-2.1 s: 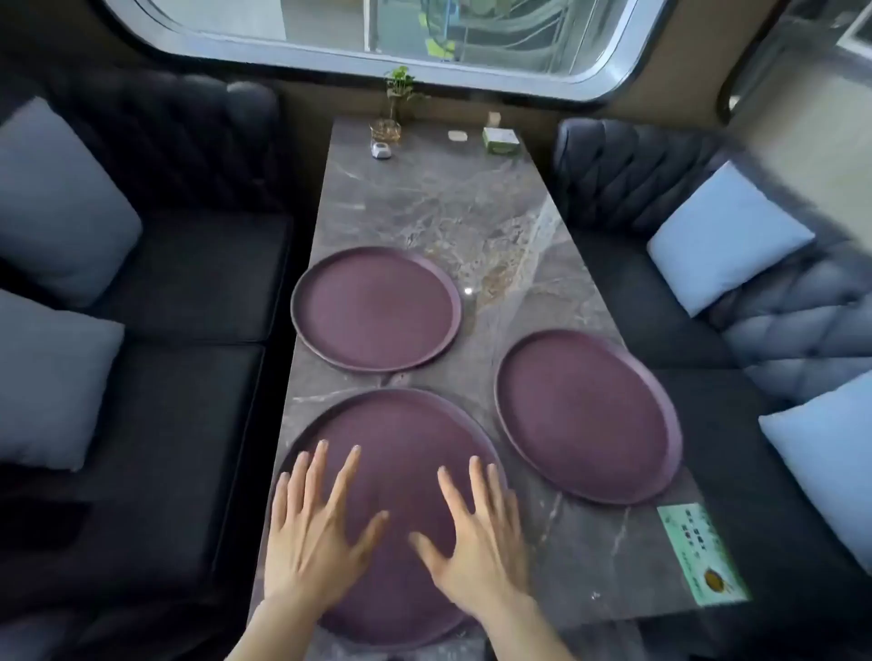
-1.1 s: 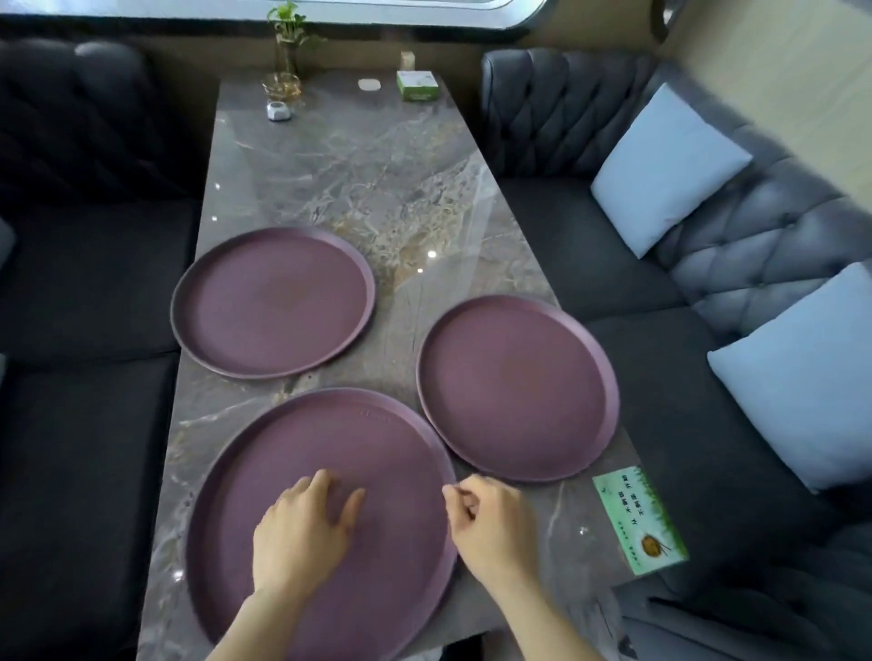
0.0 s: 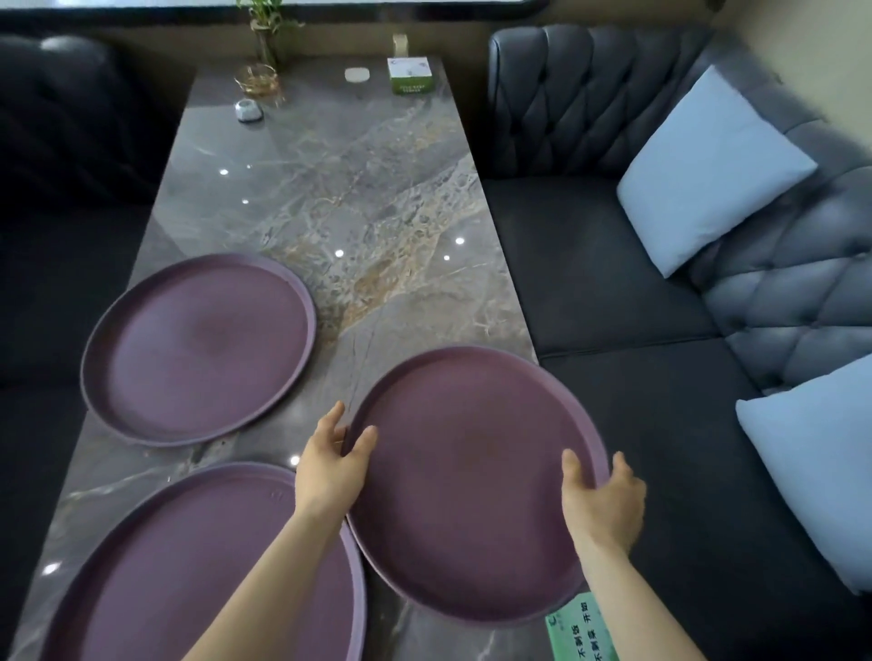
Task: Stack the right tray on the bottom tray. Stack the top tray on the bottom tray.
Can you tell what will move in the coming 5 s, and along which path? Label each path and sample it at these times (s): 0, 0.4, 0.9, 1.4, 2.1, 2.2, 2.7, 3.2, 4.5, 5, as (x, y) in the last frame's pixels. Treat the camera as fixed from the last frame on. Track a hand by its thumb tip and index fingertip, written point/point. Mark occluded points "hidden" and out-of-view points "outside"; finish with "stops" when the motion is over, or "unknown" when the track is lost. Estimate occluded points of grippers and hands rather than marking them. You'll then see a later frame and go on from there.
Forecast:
round purple tray: (476, 482) (337, 566) (211, 637) (209, 646) (202, 655) (202, 654) (214, 651) (275, 634) (267, 543) hidden
round purple tray: (199, 348) (199, 348) (199, 348) (199, 348) (199, 348) (199, 348) (199, 348) (199, 348) (234, 387) (304, 582)
left hand: (371, 429)/(341, 403) (187, 509)/(181, 492) (53, 634)/(50, 595) (42, 632)/(49, 602) (35, 632)/(43, 618) (38, 630)/(44, 617) (51, 636)/(65, 600) (137, 594)/(127, 609) (113, 364)/(71, 353) (170, 523)/(159, 500)
right hand: (569, 451)/(622, 453) (469, 533)/(491, 527) (331, 631)/(375, 593) (354, 647)/(368, 594) (357, 644)/(367, 591) (355, 644)/(367, 592) (363, 652)/(377, 592) (384, 580)/(429, 544) (310, 346)/(356, 327) (436, 608)/(443, 592)

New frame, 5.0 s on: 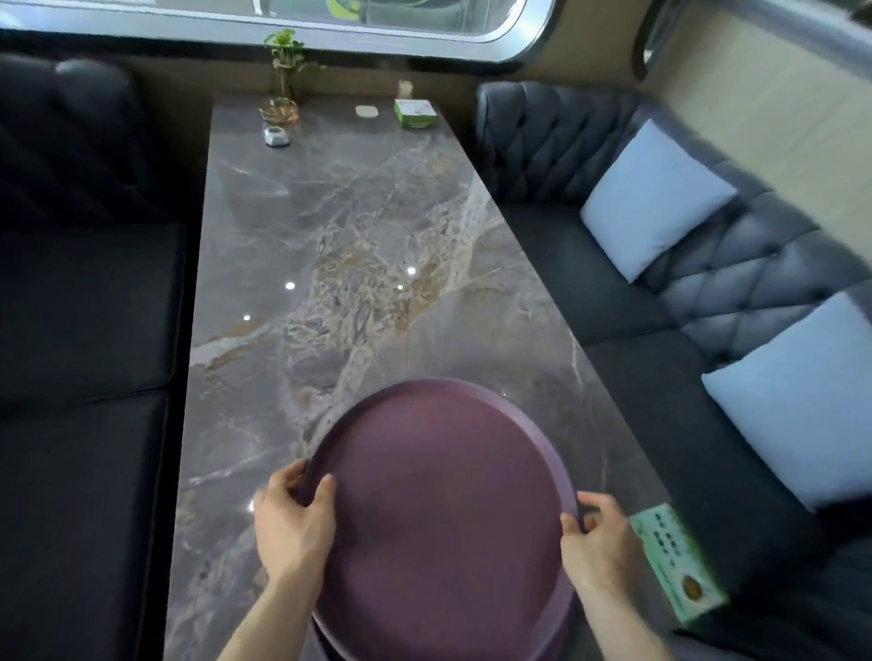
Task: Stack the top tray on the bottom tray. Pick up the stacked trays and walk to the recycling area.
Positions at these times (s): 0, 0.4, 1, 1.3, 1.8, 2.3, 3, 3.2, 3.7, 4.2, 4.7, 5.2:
round purple tray: (440, 525) (448, 550) (444, 557) (442, 558) (440, 562) (438, 562) (444, 560) (444, 559) (427, 529) (316, 347) (217, 148) (583, 137)
left hand: (332, 476)/(308, 462) (345, 517)/(320, 489) (312, 517)/(319, 497) (309, 518)/(319, 498) (309, 525)/(317, 505) (309, 528)/(315, 507) (378, 513)/(331, 461) (376, 508)/(329, 459) (349, 483)/(301, 469) (168, 307)/(28, 225) outside outside
right hand: (569, 517)/(574, 502) (569, 549)/(573, 532) (568, 552)/(569, 534) (570, 555)/(570, 534) (570, 555)/(568, 534) (571, 554)/(573, 530) (570, 553)/(571, 525) (570, 548)/(573, 520) (522, 505)/(566, 472) (435, 277)/(538, 209) outside outside

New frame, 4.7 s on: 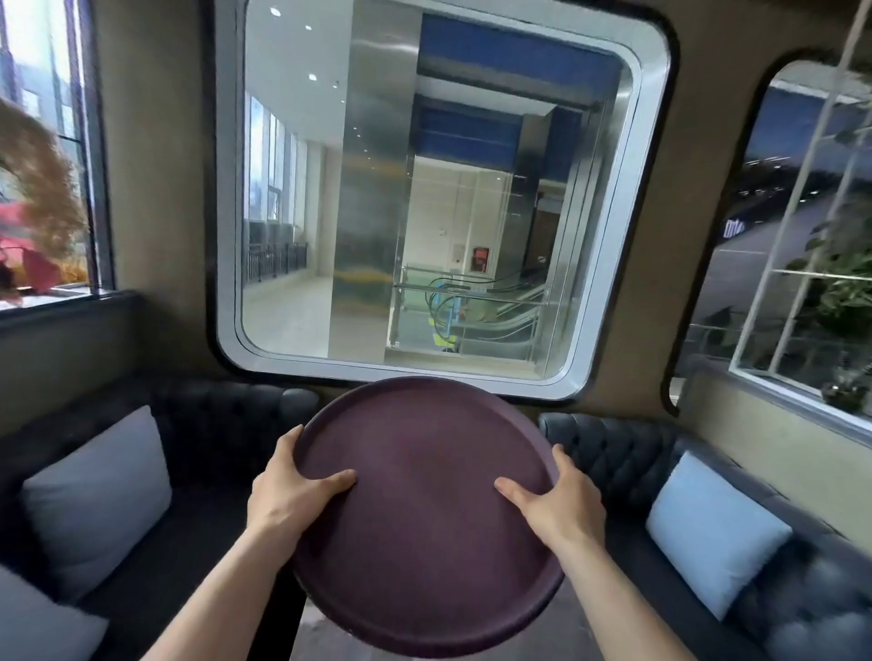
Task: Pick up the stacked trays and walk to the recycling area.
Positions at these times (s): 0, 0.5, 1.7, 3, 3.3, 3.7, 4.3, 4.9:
round purple tray: (428, 512) (557, 527) hidden hidden hidden hidden hidden hidden
left hand: (357, 474)/(303, 425) (482, 483)/(417, 430) outside unknown
right hand: (497, 477)/(561, 444) (632, 492)/(691, 456) unknown

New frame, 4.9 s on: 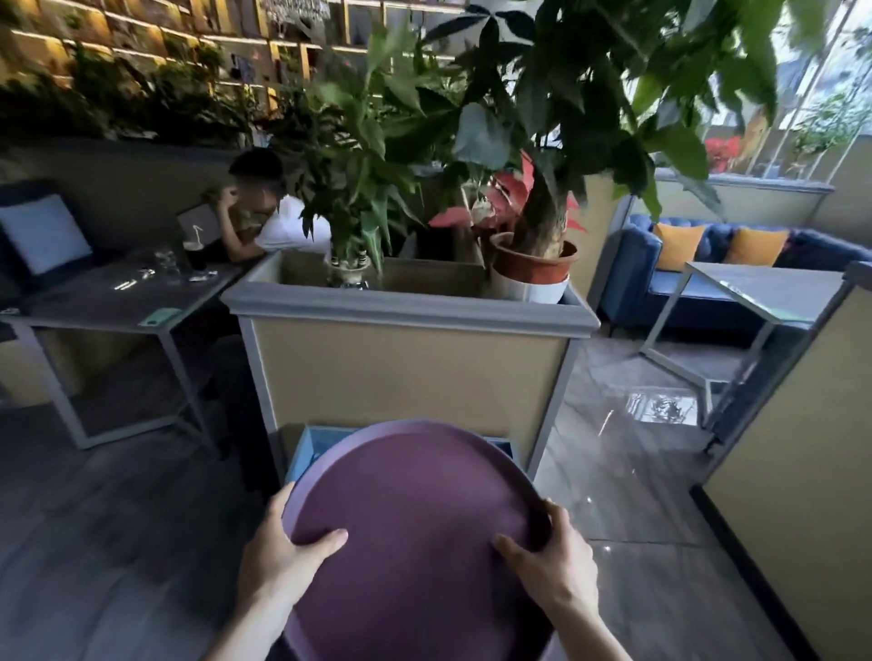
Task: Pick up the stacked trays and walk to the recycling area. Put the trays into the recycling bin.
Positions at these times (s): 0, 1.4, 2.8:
round purple tray: (417, 556) (400, 538) (401, 537)
left hand: (347, 534)/(296, 481) (357, 522)/(316, 513) (356, 523)/(316, 512)
right hand: (494, 537)/(537, 505) (457, 524)/(489, 500) (450, 536)/(490, 500)

